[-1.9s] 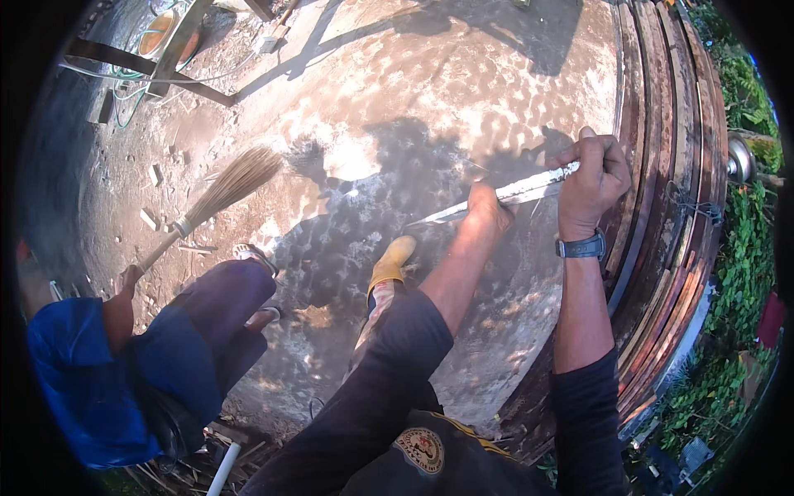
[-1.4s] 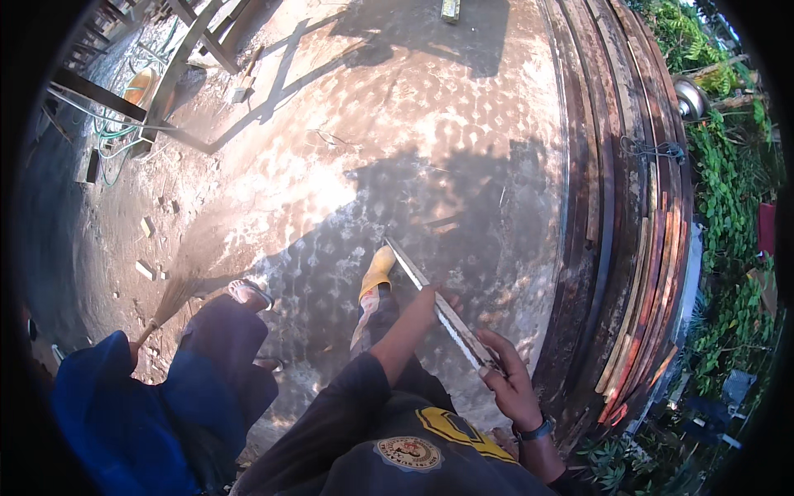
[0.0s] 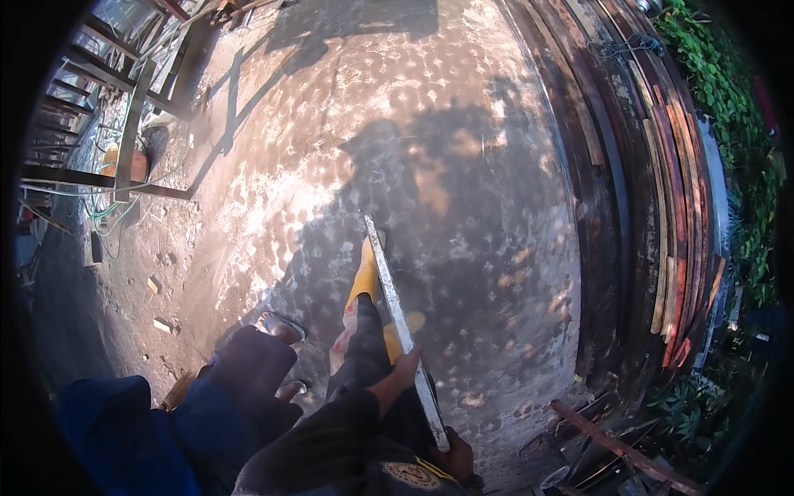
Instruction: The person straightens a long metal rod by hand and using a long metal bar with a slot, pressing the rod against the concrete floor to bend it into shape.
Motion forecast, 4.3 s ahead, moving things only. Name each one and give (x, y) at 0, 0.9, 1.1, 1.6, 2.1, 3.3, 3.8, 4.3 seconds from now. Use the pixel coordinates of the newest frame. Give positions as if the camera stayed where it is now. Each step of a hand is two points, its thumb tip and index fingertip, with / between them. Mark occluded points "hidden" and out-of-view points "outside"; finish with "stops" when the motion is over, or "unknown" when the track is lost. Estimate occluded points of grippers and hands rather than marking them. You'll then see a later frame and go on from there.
long white slotted metal bar: (402, 329) (385, 321) (389, 314) (373, 330) (372, 328) (373, 327) (383, 338) (396, 330)
left hand: (418, 346)/(418, 353) (398, 324)/(400, 332) (404, 332)/(406, 338) (393, 361)/(391, 365) (384, 337)/(383, 350) (393, 369)/(395, 383) (399, 385)/(395, 393) (424, 379)/(421, 384)
right hand: (430, 446)/(440, 430) (402, 442)/(422, 421) (402, 449)/(423, 420) (390, 451)/(407, 438) (380, 447)/(398, 431) (382, 452)/(402, 445) (381, 455)/(394, 451) (418, 448)/(428, 443)

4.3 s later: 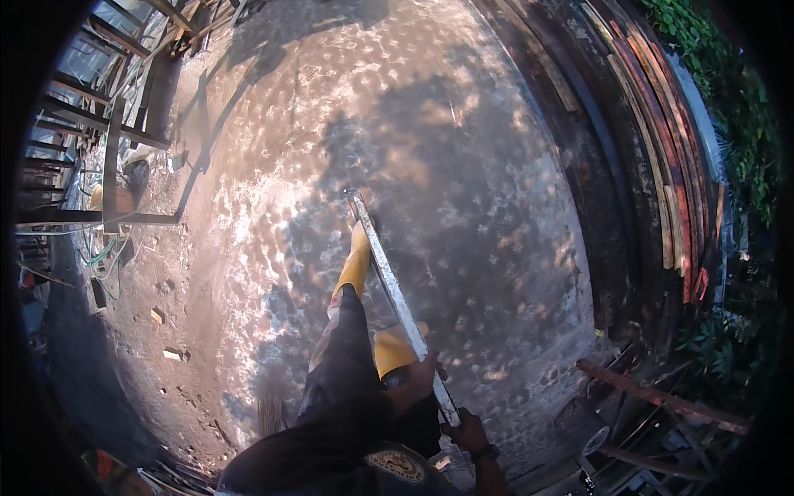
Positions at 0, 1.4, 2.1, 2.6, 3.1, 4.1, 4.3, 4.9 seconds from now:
long white slotted metal bar: (398, 304) (392, 295) (374, 261) (400, 283) (386, 290) (398, 292) (396, 289) (404, 295)
left hand: (437, 352)/(435, 359) (426, 333)/(426, 338) (417, 279)/(422, 290) (449, 317)/(449, 327) (414, 318)/(417, 332) (428, 315)/(426, 320) (426, 319)/(424, 324) (408, 270)/(405, 277)
right hand: (443, 428)/(454, 421) (430, 423)/(444, 416) (414, 380)/(432, 383) (460, 411)/(473, 397) (427, 429)/(442, 416) (449, 425)/(462, 413) (446, 422)/(460, 412) (430, 408)/(440, 403)

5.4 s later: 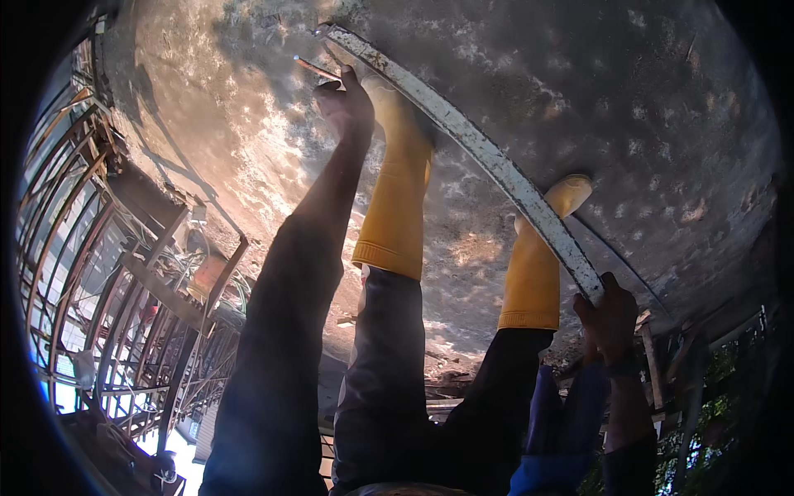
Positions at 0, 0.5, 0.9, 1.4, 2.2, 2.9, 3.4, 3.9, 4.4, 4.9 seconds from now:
long white slotted metal bar: (481, 149) (475, 149) (473, 148) (501, 175) (464, 197) (444, 221) (407, 220) (333, 306) (287, 399) (218, 492)
long thin metal rod: (453, 134) (450, 142) (449, 141) (443, 138) (467, 144) (463, 149) (429, 180) (373, 233) (293, 314) hidden
left hand: (347, 65)/(334, 87) (280, 59)/(285, 79) (279, 61)/(282, 72) (272, 105)/(276, 112) (268, 105)/(275, 117) (297, 87)/(300, 96) (326, 126)/(354, 130) (339, 287)/(393, 314) (322, 354)/(367, 389) (284, 375)/(338, 365)
right hand: (580, 298)/(596, 288) (584, 282)/(593, 267) (583, 284)/(591, 267) (610, 344)/(623, 326) (604, 341)/(614, 314) (536, 491)/(577, 460) outside outside unknown

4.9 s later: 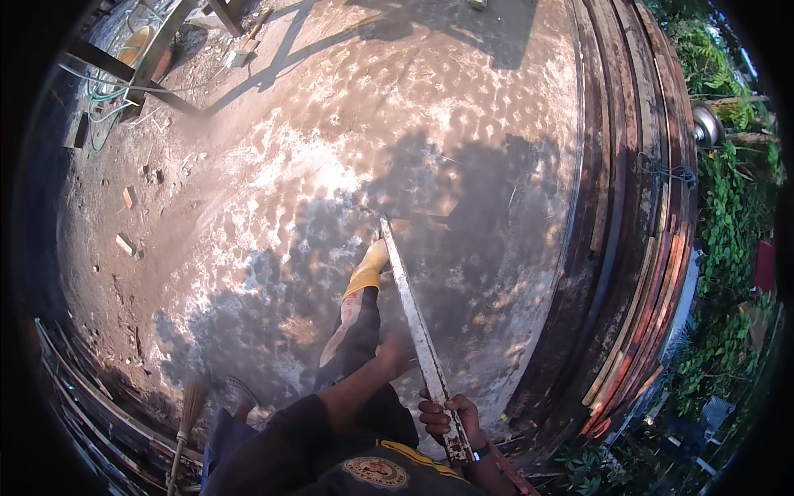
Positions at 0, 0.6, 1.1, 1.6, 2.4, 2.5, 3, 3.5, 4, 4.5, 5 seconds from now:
long white slotted metal bar: (419, 335) (392, 321) (378, 311) (373, 306) (383, 313) (379, 313) (370, 315) (378, 316) (397, 313) (410, 318) (446, 307)
left hand: (411, 320)/(425, 329) (355, 236)/(343, 236) (361, 210)/(353, 206) (357, 203)/(350, 199) (398, 211)/(393, 210) (391, 208)/(386, 207) (382, 205)/(377, 204) (383, 207)/(377, 206) (383, 248)/(373, 250) (417, 323)/(419, 335) (453, 338)/(459, 350)
right hand: (452, 402)/(423, 394) (412, 428)/(403, 429) (403, 386)/(394, 394) (394, 380)/(391, 388) (388, 394)/(391, 390) (386, 396)/(389, 393) (391, 400)/(389, 399) (397, 401)/(395, 396) (403, 393)/(404, 390) (438, 420)/(414, 415) (489, 383)/(458, 370)

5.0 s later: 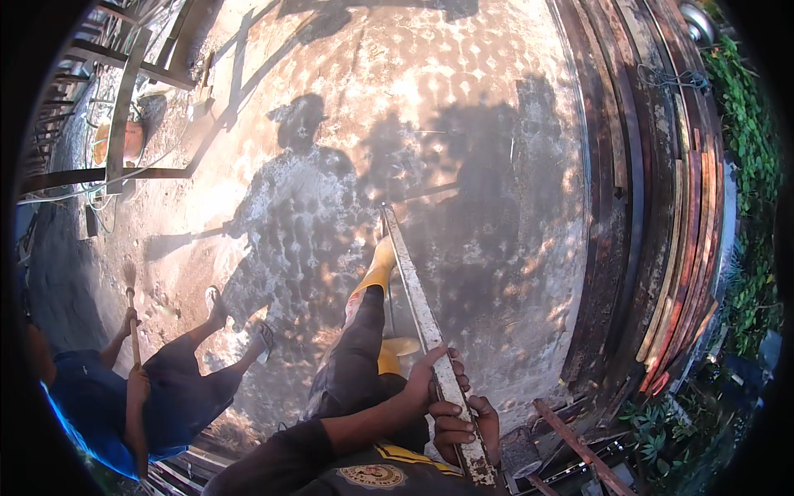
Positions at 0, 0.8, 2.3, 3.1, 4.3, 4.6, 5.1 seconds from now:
long white slotted metal bar: (424, 316) (331, 129) (472, 318) (464, 308) (474, 292) (482, 282) (460, 281)
long thin metal rod: (391, 310) (391, 310) (391, 310) (400, 284) (420, 284) (432, 285) (423, 286)
left hand: (443, 345)/(455, 355) (314, 79)/(336, 81) (392, 306)/(383, 304) (405, 295)/(404, 293) (423, 300)/(421, 301) (429, 307)/(427, 301) (424, 301)/(423, 301)
right hand: (476, 399)/(436, 390) (321, 19)/(309, 25) (498, 420)/(502, 416) (472, 376)/(470, 373) (505, 365)/(517, 344) (509, 355)/(517, 323) (473, 351)/(495, 332)

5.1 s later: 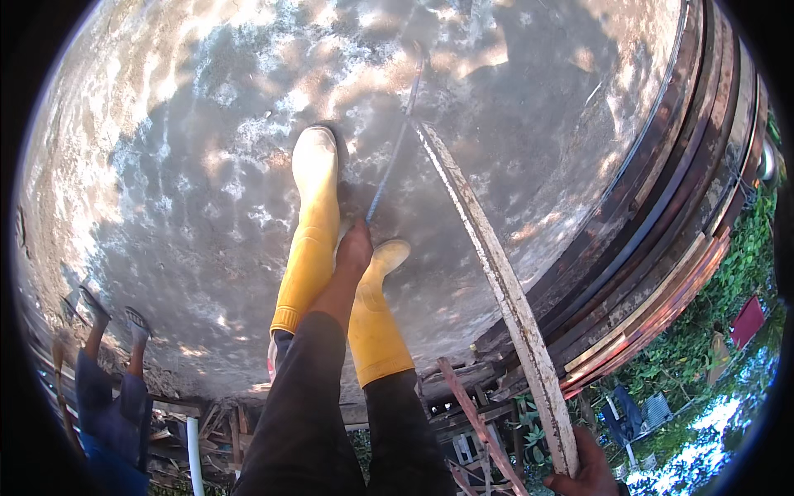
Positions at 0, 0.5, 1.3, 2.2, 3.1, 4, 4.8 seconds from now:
long white slotted metal bar: (506, 285) (505, 286) (448, 291) (390, 337) (440, 291) (626, 269) (676, 290)
long thin metal rod: (372, 211) (361, 209) (344, 210) (381, 218) (369, 150) (405, 211) (398, 208)
left hand: (362, 232)/(360, 230) (350, 240)/(347, 234) (368, 217)/(347, 213) (408, 264)/(388, 253) (376, 156)/(373, 164) (391, 237)/(402, 251) (394, 223)/(382, 240)
right hand: (551, 480)/(565, 427) (559, 481)/(573, 425) (496, 481)/(514, 431) (389, 440)/(412, 411) (496, 482)/(503, 444) (677, 480)/(691, 433) unknown

